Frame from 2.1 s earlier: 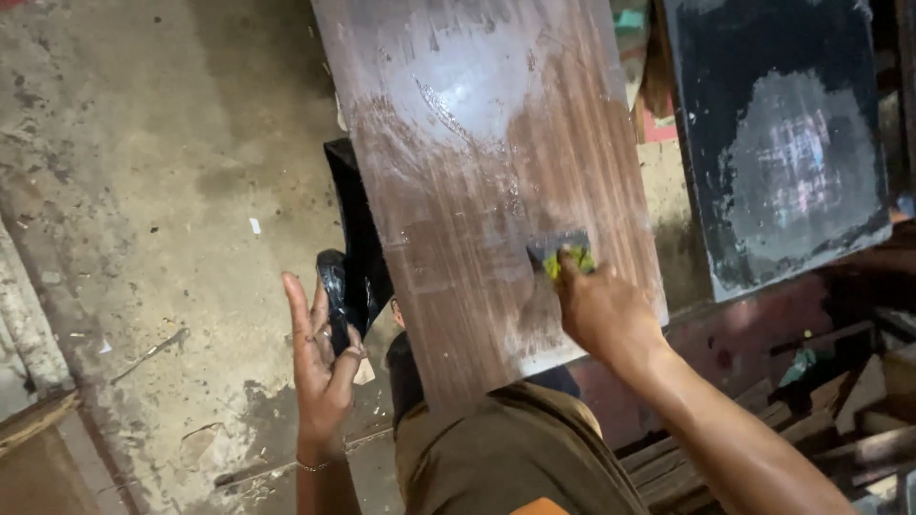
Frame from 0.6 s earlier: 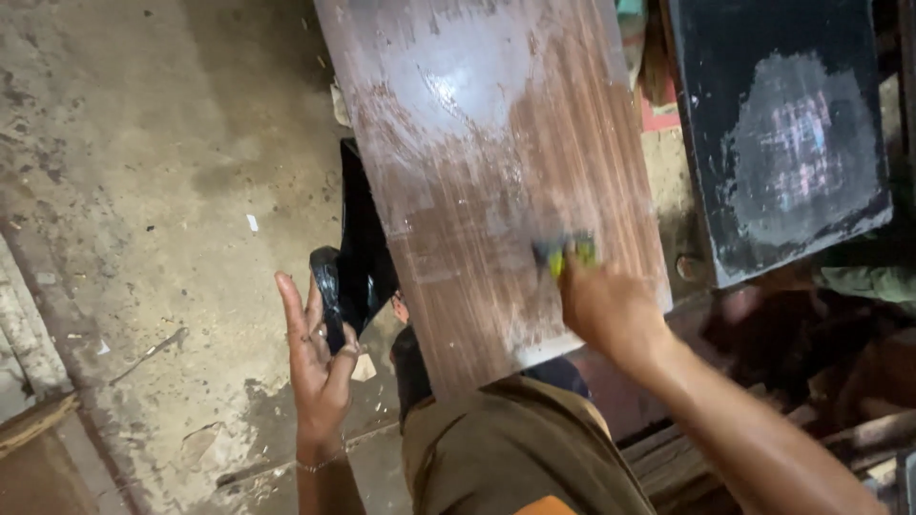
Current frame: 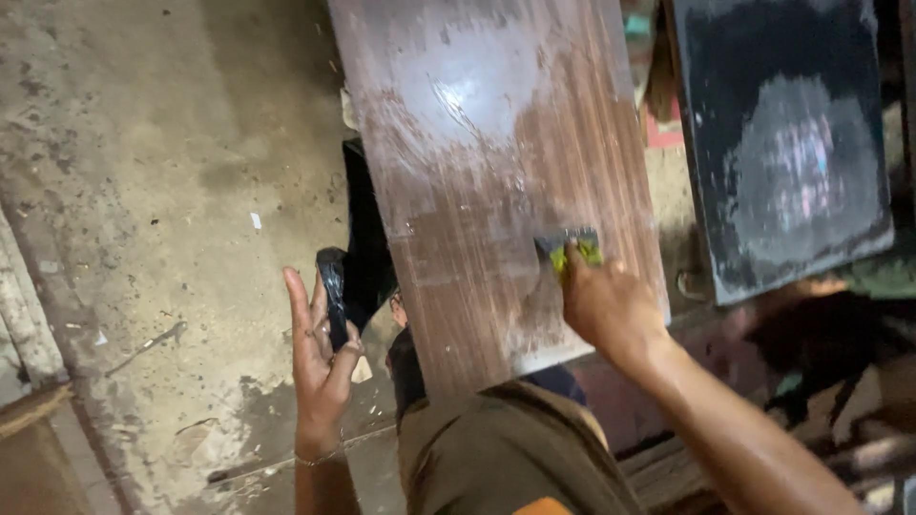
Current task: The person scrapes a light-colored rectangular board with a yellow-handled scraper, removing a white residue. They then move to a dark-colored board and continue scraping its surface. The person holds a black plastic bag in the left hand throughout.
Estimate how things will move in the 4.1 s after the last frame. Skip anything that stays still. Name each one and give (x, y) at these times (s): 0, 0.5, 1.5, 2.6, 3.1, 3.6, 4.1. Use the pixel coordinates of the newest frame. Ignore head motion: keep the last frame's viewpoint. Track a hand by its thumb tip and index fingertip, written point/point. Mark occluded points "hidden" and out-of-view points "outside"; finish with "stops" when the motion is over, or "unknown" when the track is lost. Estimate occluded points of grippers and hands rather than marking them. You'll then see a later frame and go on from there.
yellow-handled scraper: (574, 255) (573, 262) (564, 275) (539, 246) (531, 233) (528, 231) (518, 272)
black plastic bag: (359, 265) (357, 268) (349, 271) (343, 268) (340, 271) (343, 277) (339, 270)
left hand: (353, 335)/(286, 278) (350, 338)/(284, 282) (345, 345)/(281, 290) (337, 353)/(269, 301) (339, 365)/(266, 302) (340, 368)/(267, 306) (337, 361)/(269, 298)
right hand: (575, 278)/(572, 248) (569, 270)/(572, 242) (571, 280)/(567, 255) (552, 279)/(550, 253) (531, 273)/(540, 269) (518, 257)/(540, 263) (522, 315)/(525, 277)

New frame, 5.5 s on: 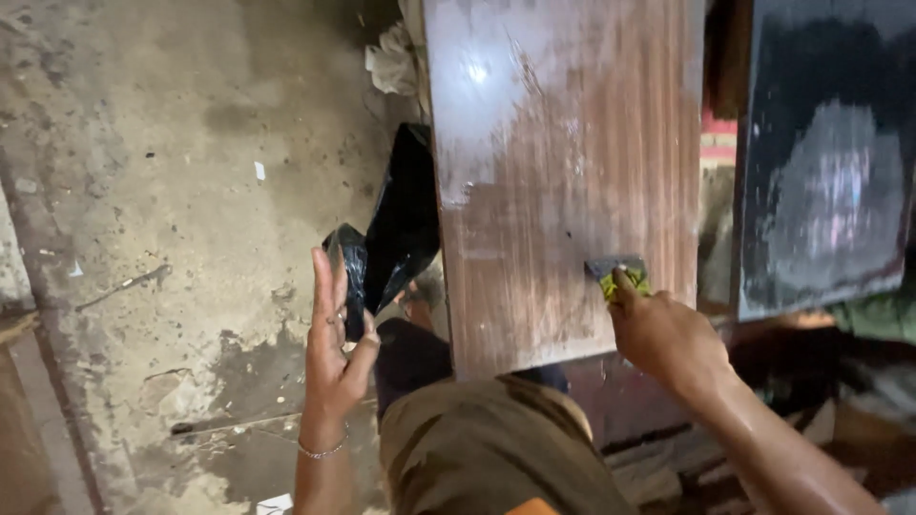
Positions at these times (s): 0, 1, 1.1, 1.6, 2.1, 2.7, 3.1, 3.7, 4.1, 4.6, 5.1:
yellow-handled scraper: (621, 282) (615, 214) (607, 242) (613, 251) (634, 208) (641, 249) (646, 250) (644, 223) (672, 230) (623, 221) (633, 235)
black plastic bag: (391, 232) (391, 244) (392, 246) (397, 246) (402, 224) (408, 177) (413, 176) (415, 199) (415, 191) (408, 203) (429, 208)
left hand: (373, 328)/(313, 248) (381, 336)/(318, 273) (383, 338)/(318, 277) (385, 331)/(326, 264) (398, 300)/(341, 235) (414, 254)/(348, 189) (417, 245)/(355, 174) (422, 258)/(360, 179) (412, 280)/(354, 195) (415, 278)/(377, 178) (440, 271)/(414, 169)
right hand: (615, 303)/(615, 276) (632, 266)/(624, 234) (627, 269)/(614, 235) (632, 270)/(611, 253) (643, 232)/(619, 185) (646, 296)/(632, 238) (656, 290)/(636, 241) (652, 277)/(635, 241) (681, 259)/(650, 228) (648, 242)/(619, 234) (651, 259)/(616, 247)

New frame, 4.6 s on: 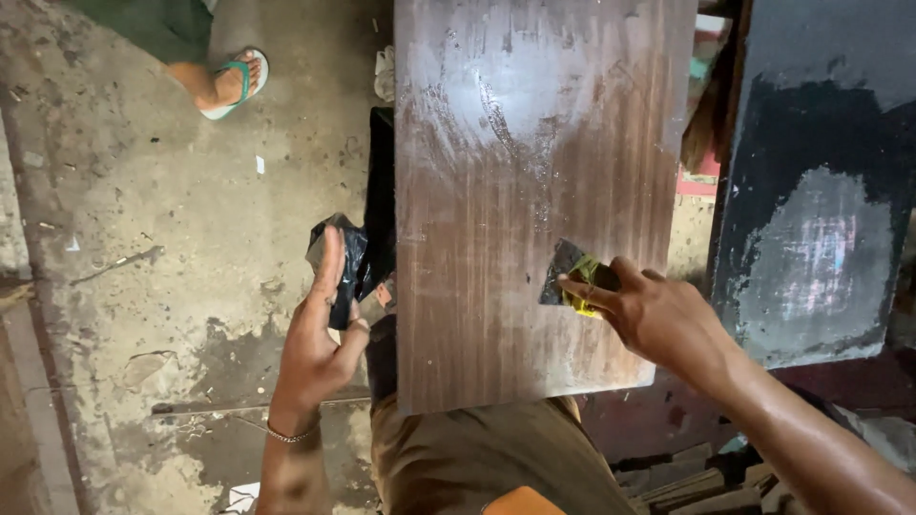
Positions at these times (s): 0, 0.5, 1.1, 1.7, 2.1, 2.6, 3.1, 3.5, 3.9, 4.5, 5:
yellow-handled scraper: (584, 283) (589, 302) (594, 267) (547, 261) (448, 249) (434, 233) (439, 256) (462, 231) (435, 201) (408, 220) (423, 239)
black plastic bag: (358, 250) (374, 260) (374, 254) (350, 246) (327, 252) (285, 264) (345, 249) (358, 249) (331, 252) (361, 267) (352, 245)
left hand: (356, 323)/(327, 224) (379, 321)/(361, 223) (384, 317)/(362, 232) (366, 308)/(336, 220) (349, 322)/(302, 229) (323, 332)/(256, 234) (372, 294)/(326, 193) (378, 301)/(334, 199) (372, 306)/(316, 217) (377, 323)/(289, 238) (377, 327)/(290, 244)
right hand: (604, 309)/(580, 295) (601, 329)/(572, 310) (619, 287)/(578, 259) (562, 292)/(545, 281) (473, 284)/(441, 259) (428, 220)/(435, 206) (445, 239)/(442, 248) (472, 223)/(465, 228) (439, 196)/(442, 184) (421, 224)/(413, 193) (435, 233)/(432, 206)

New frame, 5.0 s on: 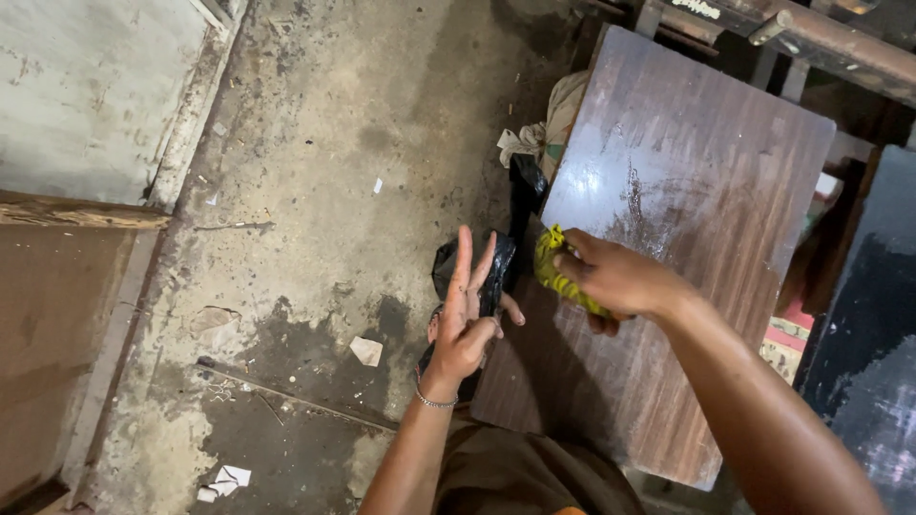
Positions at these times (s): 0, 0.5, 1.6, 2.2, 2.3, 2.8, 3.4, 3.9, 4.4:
yellow-handled scraper: (554, 265) (670, 451) (601, 378) (573, 334) (625, 359) (651, 292) (559, 258) (532, 280) (555, 268)
black plastic bag: (501, 250) (502, 256) (491, 276) (505, 259) (510, 253) (510, 244) (518, 193) (520, 176) (520, 207)
left hand: (493, 324)/(458, 234) (488, 320)/(461, 239) (473, 327)/(453, 237) (476, 322)/(457, 226) (482, 317)/(465, 222) (486, 282)/(467, 195) (475, 261)/(447, 174) (467, 249)/(460, 170) (486, 262)/(484, 187)
right hand: (571, 260)/(565, 243) (697, 496)/(663, 435) (610, 413)/(589, 376) (578, 371)/(570, 326) (622, 401)/(620, 352) (666, 329)/(640, 299) (581, 293)/(552, 266) (547, 262)/(537, 258) (575, 260)/(560, 264)

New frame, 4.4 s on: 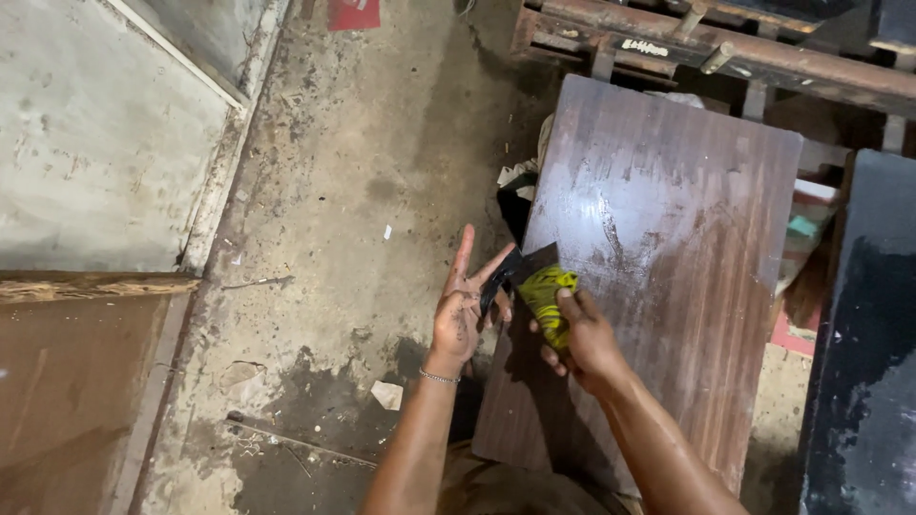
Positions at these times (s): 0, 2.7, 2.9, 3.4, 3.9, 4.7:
yellow-handled scraper: (547, 298) outside outside outside outside outside
black plastic bag: (508, 243) (430, 140) (592, 207) (592, 253) (596, 261) (596, 261)
left hand: (476, 298)/(470, 228) outside (727, 198)/(752, 155) (685, 381)/(668, 358) outside outside
right hand: (564, 289)/(552, 294) outside outside outside outside outside

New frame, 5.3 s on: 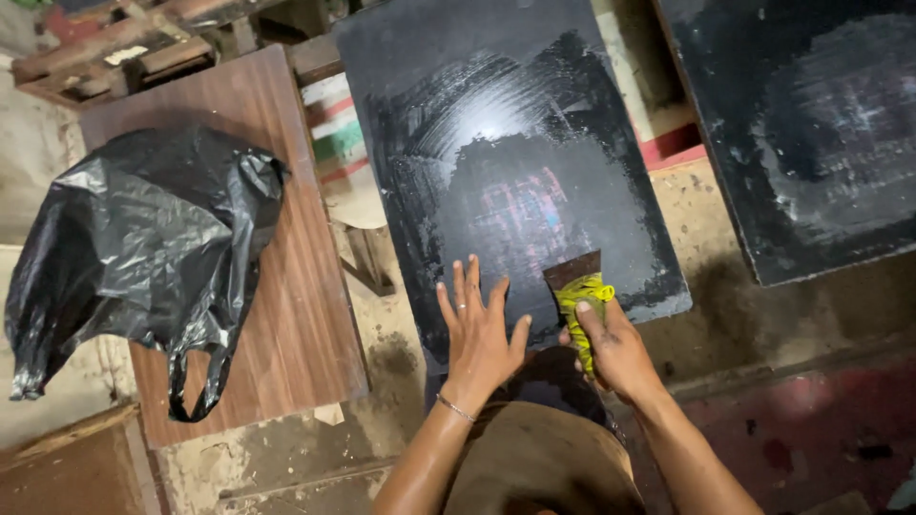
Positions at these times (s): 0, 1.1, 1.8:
yellow-handled scraper: (581, 300) (586, 295) (672, 315)
left hand: (528, 320)/(506, 283) (528, 303)/(515, 270) (547, 304)/(539, 273)
right hand: (582, 306)/(577, 313) (579, 301)/(586, 313) (664, 326)/(657, 317)

